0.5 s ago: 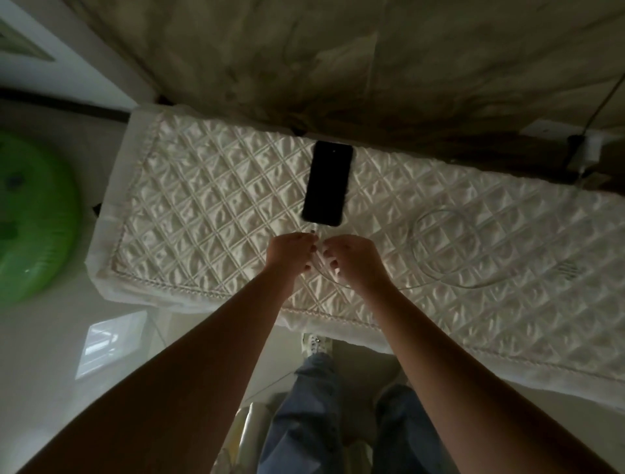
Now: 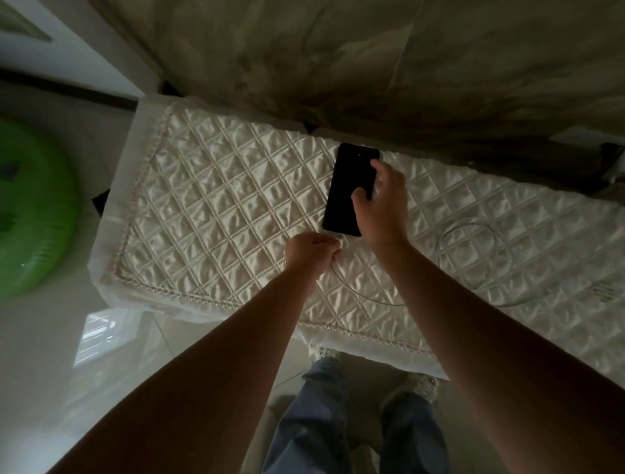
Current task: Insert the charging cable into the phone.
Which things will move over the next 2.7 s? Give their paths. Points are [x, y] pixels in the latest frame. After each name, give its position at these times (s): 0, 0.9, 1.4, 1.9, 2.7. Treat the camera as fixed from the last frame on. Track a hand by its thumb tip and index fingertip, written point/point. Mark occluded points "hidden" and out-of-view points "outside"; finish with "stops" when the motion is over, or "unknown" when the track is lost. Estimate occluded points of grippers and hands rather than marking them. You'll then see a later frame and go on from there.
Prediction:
white charging cable: [353, 291] [353, 289] [356, 291] [364, 296] [367, 302]
left hand: [336, 246]/[339, 249] [339, 244]/[337, 235] [339, 246]/[337, 239] [337, 235]/[346, 239] [316, 206]/[325, 209]
right hand: [359, 187]/[373, 161] [341, 184]/[364, 144] [342, 181]/[363, 144] [346, 180]/[370, 152] [361, 201]/[372, 188]

